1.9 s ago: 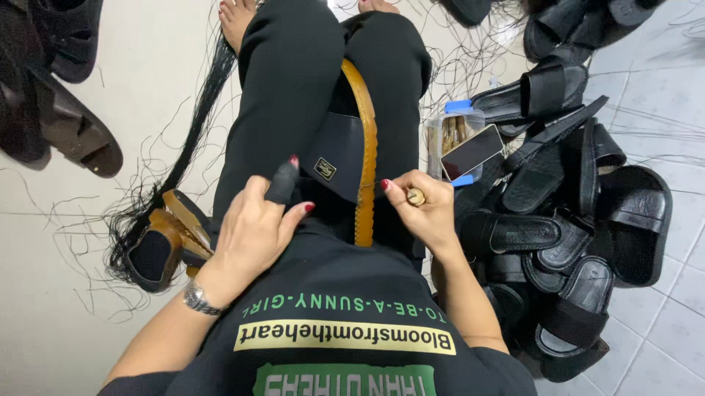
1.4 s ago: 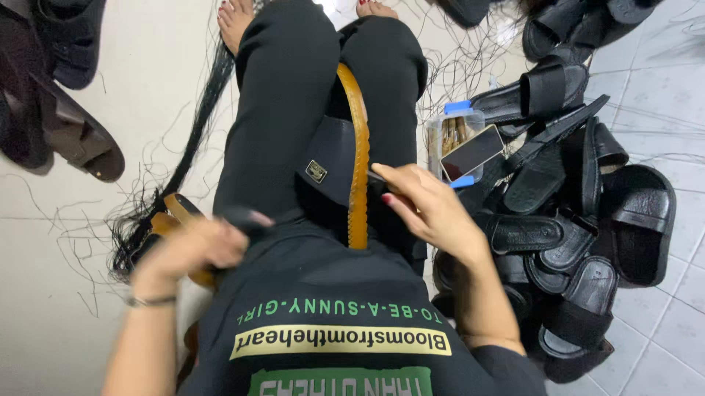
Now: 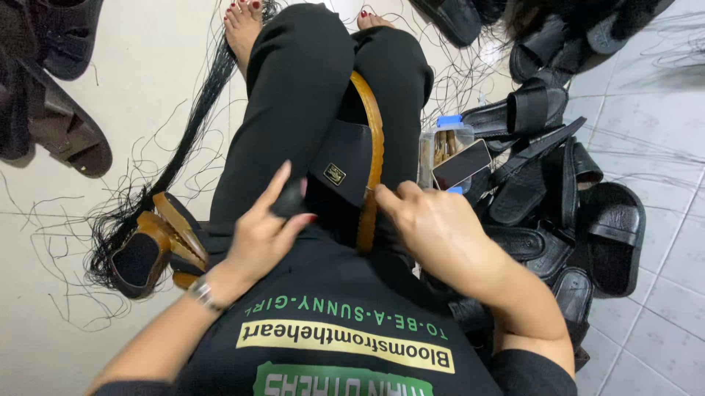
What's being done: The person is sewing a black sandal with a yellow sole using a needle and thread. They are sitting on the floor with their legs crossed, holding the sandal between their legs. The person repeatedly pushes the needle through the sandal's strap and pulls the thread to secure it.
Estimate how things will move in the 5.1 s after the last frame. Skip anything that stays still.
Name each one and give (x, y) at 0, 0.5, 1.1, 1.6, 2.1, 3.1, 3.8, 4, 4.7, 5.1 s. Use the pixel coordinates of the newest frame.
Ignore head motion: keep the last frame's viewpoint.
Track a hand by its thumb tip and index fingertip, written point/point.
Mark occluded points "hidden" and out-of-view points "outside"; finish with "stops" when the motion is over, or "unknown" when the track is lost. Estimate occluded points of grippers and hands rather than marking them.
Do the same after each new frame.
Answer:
wooden-handled sewing awl: (377, 192) (400, 197) (430, 202) (390, 209) (406, 198) (440, 177) (403, 186) (399, 188) (380, 181) (376, 184)
black sewing thread: (372, 186) (338, 194) (386, 185) (387, 190) (396, 182) (392, 177) (388, 168) (388, 168) (352, 200) (335, 216)
left hand: (315, 218)/(308, 186) (331, 199)/(327, 193) (273, 194)/(267, 176) (286, 195)/(281, 177) (218, 184)/(205, 177) (236, 196)/(204, 222) (357, 223)/(334, 163) (368, 221)/(359, 131) (339, 210)/(322, 150) (306, 224)/(319, 209)
right hand: (399, 209)/(381, 188) (386, 190)/(383, 187) (404, 209)/(407, 191) (405, 198)/(391, 183) unknown

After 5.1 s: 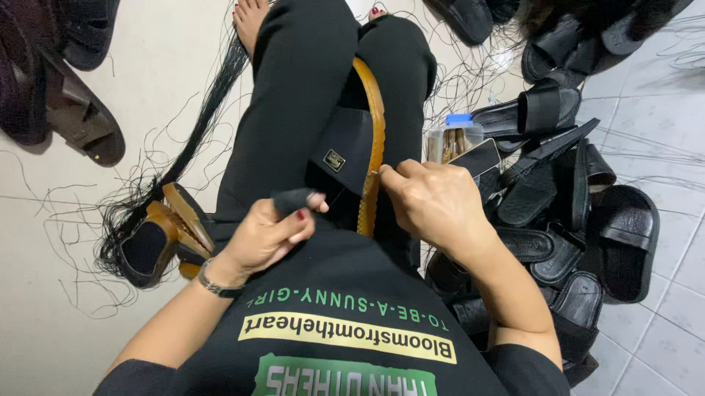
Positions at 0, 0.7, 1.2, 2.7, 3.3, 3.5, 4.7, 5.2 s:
wooden-handled sewing awl: (380, 174) (428, 205) (468, 223) (679, 247) (427, 193) (424, 186) (405, 175) (408, 175)
black sewing thread: (337, 197) (391, 182) (399, 192) (403, 169) (400, 172) (391, 170) hidden hidden
left hand: (308, 213)/(322, 199) (319, 200)/(318, 185) (289, 185)/(285, 168) (204, 174)/(191, 167) (320, 227)/(327, 179) (315, 215)/(285, 218) (343, 208)/(317, 160) (365, 214)/(367, 125)
right hand: (396, 186)/(387, 176) (455, 230)/(429, 193) (428, 233)/(427, 230) (704, 243)/(691, 247) (397, 169)/(399, 179) (393, 172)/(396, 181) (411, 187)/(378, 165) (386, 181)/(387, 172)

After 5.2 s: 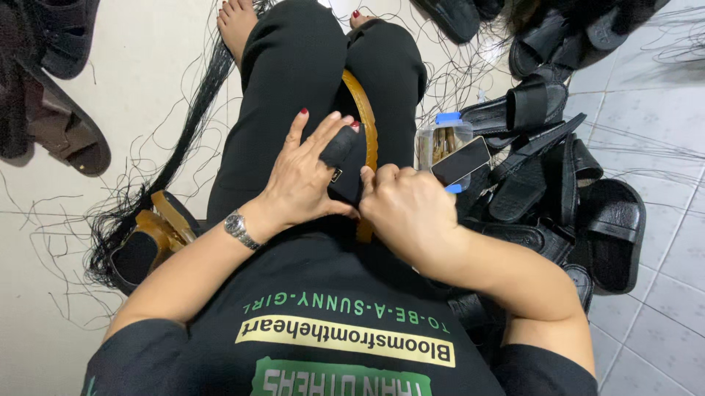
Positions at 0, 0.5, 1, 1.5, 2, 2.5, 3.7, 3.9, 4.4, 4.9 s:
wooden-handled sewing awl: (396, 180) (398, 180) (401, 180) (413, 192) (415, 188) (585, 174) (423, 179) (407, 182) (401, 178) (404, 176)
black sewing thread: hidden (332, 203) (371, 179) (371, 180) (381, 176) (390, 172) (373, 178) hidden hidden hidden
left hand: (356, 218)/(354, 131) (307, 234)/(318, 219) (331, 198)/(326, 189) (285, 193)/(280, 179) (275, 196)/(264, 181) (277, 198)/(264, 194) (188, 158)/(141, 134) (335, 207)/(301, 109) (356, 222)/(339, 117) (356, 221)/(338, 116)
right hand: (375, 186)/(375, 177) (379, 183)/(373, 178) (427, 192)/(420, 189) (389, 193)/(389, 185) (421, 178)/(418, 163) (558, 162)/(557, 164) (433, 195)/(418, 160) (410, 195)/(386, 169) stops

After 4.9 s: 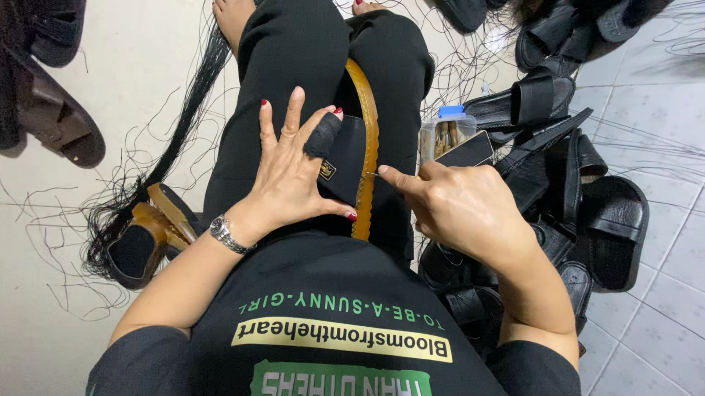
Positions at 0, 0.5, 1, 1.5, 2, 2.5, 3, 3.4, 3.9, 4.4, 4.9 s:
wooden-handled sewing awl: (403, 178) (403, 179) (389, 178) (375, 173) (376, 179) (421, 193) (408, 186) (406, 189) (403, 193) (400, 197) (439, 203)
black sewing thread: hidden hidden hidden (322, 202) (369, 176) (371, 182) (359, 190) (348, 198) (334, 208) (384, 193) (378, 185)
left hand: (354, 222)/(336, 114) (355, 222)/(337, 115) (363, 217)/(352, 133) (289, 226)/(284, 213) (335, 198)/(332, 187) (272, 201)/(255, 209) (351, 223)/(339, 118) (357, 219)/(353, 125) (303, 226)/(312, 211) (328, 205)/(326, 193) (278, 195)/(275, 180)
right hand: (413, 197)/(384, 168) (407, 195)/(383, 168) (396, 198)/(374, 174) (390, 188)/(387, 178) (387, 180)/(390, 186) (443, 208)/(422, 180) (411, 196)/(387, 175) (392, 192)/(375, 171) (391, 188)/(392, 187) (434, 223)/(409, 193) (408, 218)/(406, 218)

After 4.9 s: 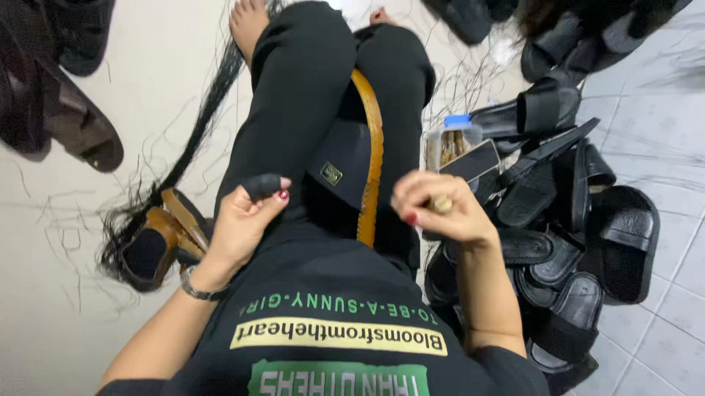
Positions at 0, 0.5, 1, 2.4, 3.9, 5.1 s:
wooden-handled sewing awl: (438, 204) (568, 185) (424, 196) (404, 178) hidden hidden
black sewing thread: (380, 187) (391, 178) (378, 181) hidden hidden (397, 181)
left hand: (284, 198)/(282, 183) (194, 181)/(189, 178) (306, 225)/(294, 227) (340, 217)/(331, 118) (347, 195)/(343, 188) (166, 193)/(158, 192)
right hand: (408, 218)/(406, 219) (587, 168)/(601, 177) (399, 181)/(405, 160) (410, 193)/(378, 166) (397, 180)/(391, 175) unknown

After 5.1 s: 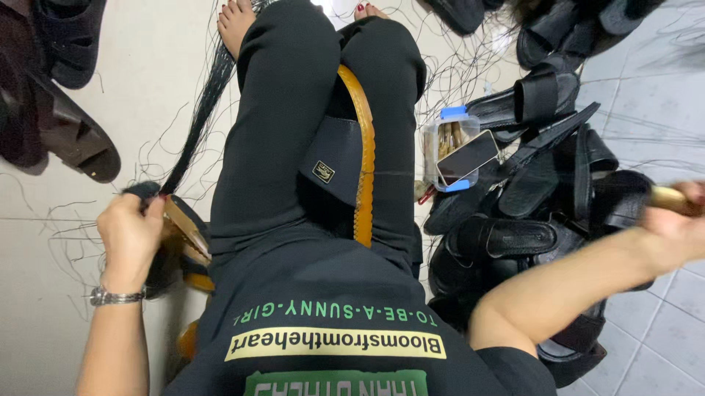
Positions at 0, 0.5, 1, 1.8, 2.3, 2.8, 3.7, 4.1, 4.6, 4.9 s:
black sandal with yellow sole: (347, 156) (347, 156) (347, 156) (347, 156) (352, 150) (353, 150) (342, 145) (356, 139) (341, 132) (340, 145)
wooden-handled sewing awl: hidden (405, 182) (414, 181) (407, 173) (400, 172) (400, 170) (391, 158) (387, 152) (383, 144) (375, 155)
black sewing thread: (394, 174) (370, 172) (371, 170) (363, 168) (363, 168) (363, 168) (363, 168) (363, 168) (295, 187) (311, 197)
left hand: (159, 197)/(151, 197) (309, 234)/(321, 231) (303, 198)/(275, 210) (285, 181)/(237, 89) (359, 222)/(338, 136) (359, 222)/(345, 115) (352, 204)/(324, 144) (343, 221)/(322, 183) (269, 209)/(270, 197) (285, 207)/(294, 191)

